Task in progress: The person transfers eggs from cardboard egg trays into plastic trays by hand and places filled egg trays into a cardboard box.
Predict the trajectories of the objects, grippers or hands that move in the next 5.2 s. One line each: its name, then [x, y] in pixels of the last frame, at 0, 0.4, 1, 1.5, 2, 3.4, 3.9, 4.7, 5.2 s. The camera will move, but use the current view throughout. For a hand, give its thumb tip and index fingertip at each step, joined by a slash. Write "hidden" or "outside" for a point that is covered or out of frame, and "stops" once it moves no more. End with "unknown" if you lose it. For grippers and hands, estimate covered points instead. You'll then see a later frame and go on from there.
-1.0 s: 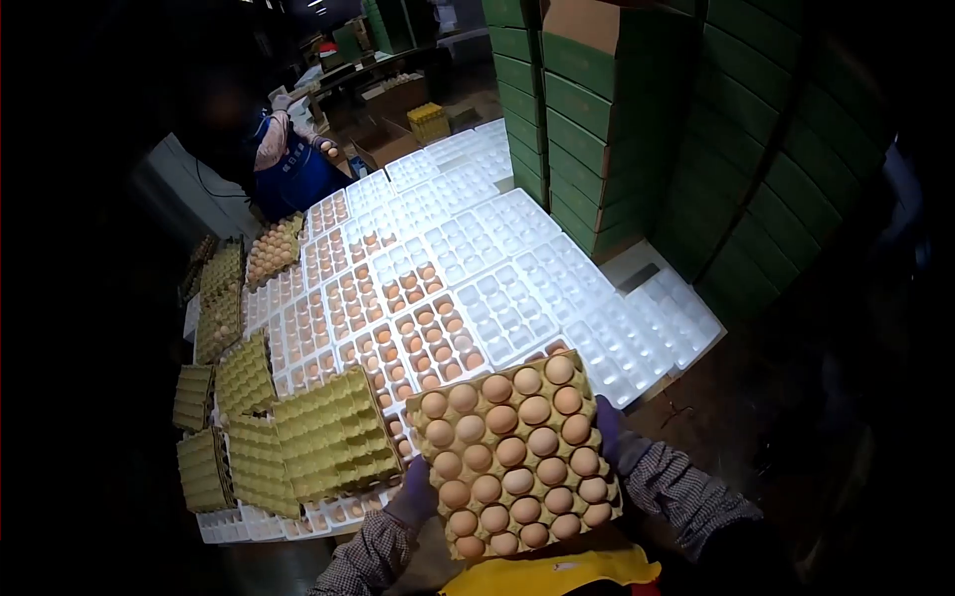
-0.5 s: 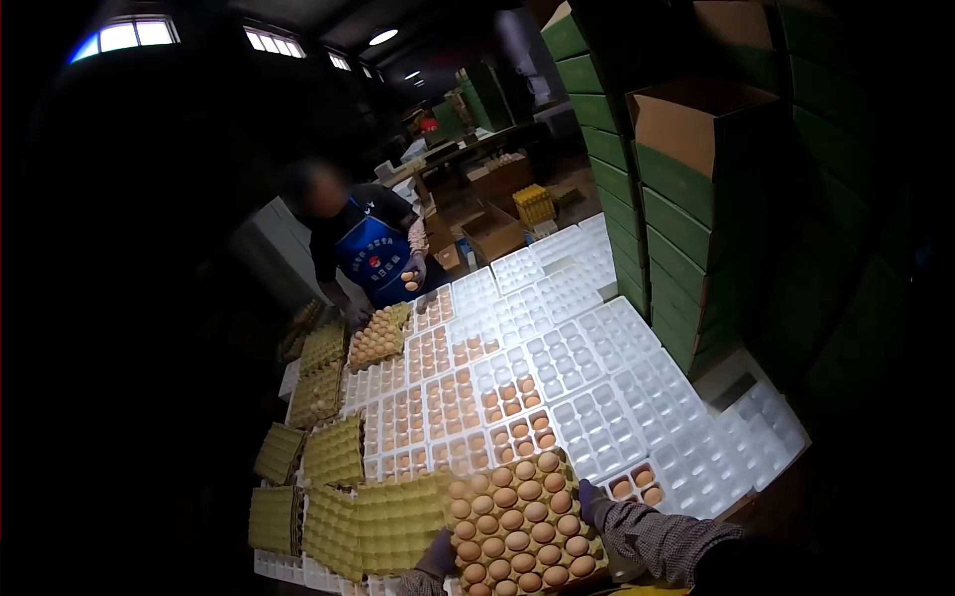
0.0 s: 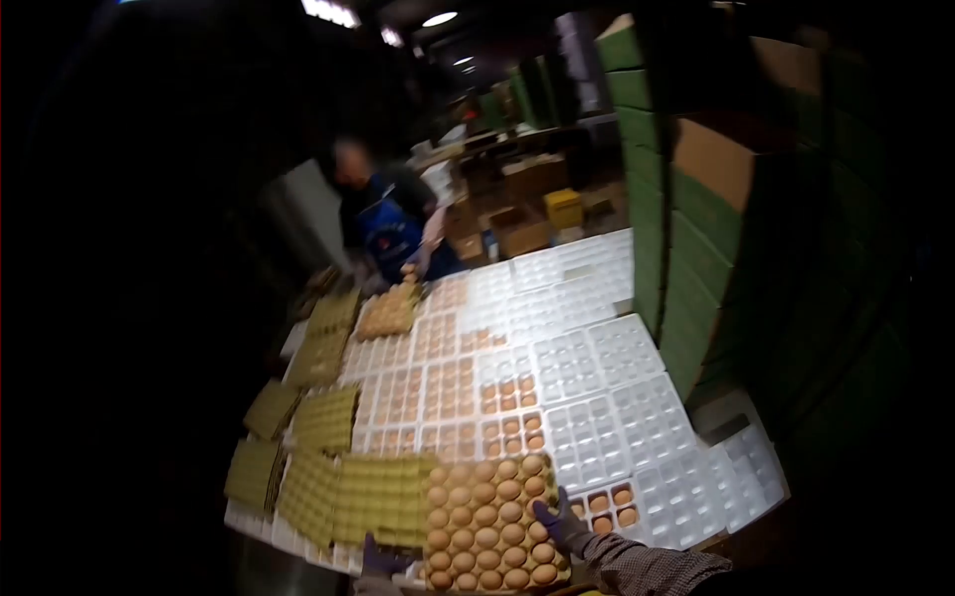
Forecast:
cardboard tray of brown eggs: [491, 524] [484, 523] [496, 523] [492, 523] [476, 510] [484, 511] stops
stack of empty cardboard egg trays: [384, 499] [365, 481] [308, 490] [314, 497] stops
handful of brown eggs: hidden hidden hidden hidden hidden [489, 515] [597, 565] hidden hidden
handful of brown eggs: hidden hidden hidden hidden hidden [556, 513] [629, 528] hidden hidden
left hand: [379, 531]/[396, 516] [366, 522]/[356, 514] [283, 521]/[289, 521] [417, 512]/[444, 511] [411, 499]/[427, 496] [501, 535]/[488, 514] [596, 576]/[598, 555] [492, 510]/[492, 486] [494, 482]/[490, 465]
right hand: [538, 503]/[558, 484] [524, 501]/[529, 488] [531, 501]/[538, 489] [548, 493]/[546, 491] [525, 485]/[537, 480] [536, 522]/[544, 497] [618, 552]/[611, 542] [511, 501]/[505, 482] [502, 482]/[505, 471]

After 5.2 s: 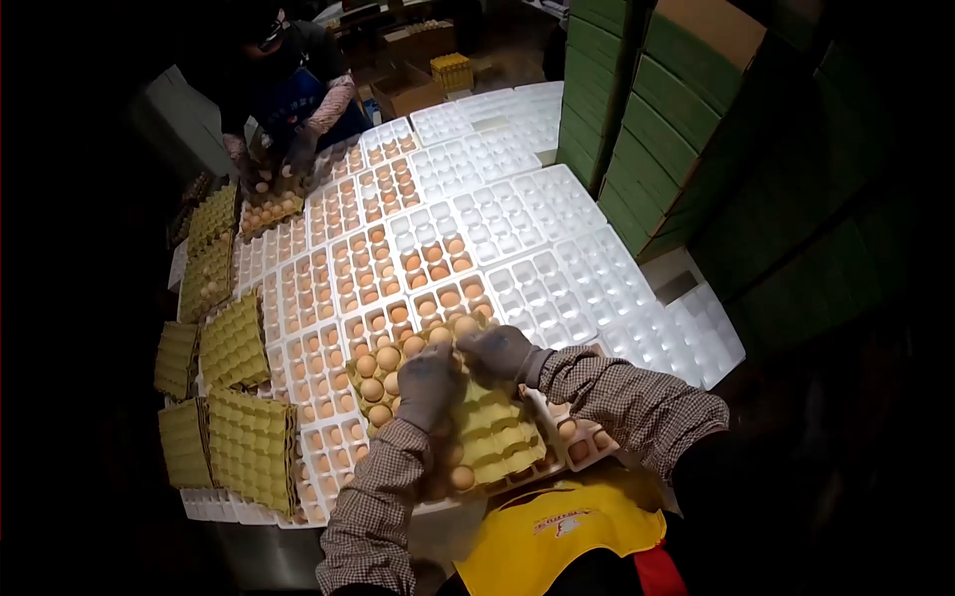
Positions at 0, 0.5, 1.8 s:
handful of brown eggs: [433, 349] [428, 329] [564, 332]
handful of brown eggs: [467, 334] [471, 312] [555, 309]
left hand: [457, 368]/[446, 347] [443, 342]/[436, 334] [406, 454]/[396, 440]
right hand: [465, 365]/[464, 351] [475, 332]/[468, 304] [479, 472]/[465, 451]

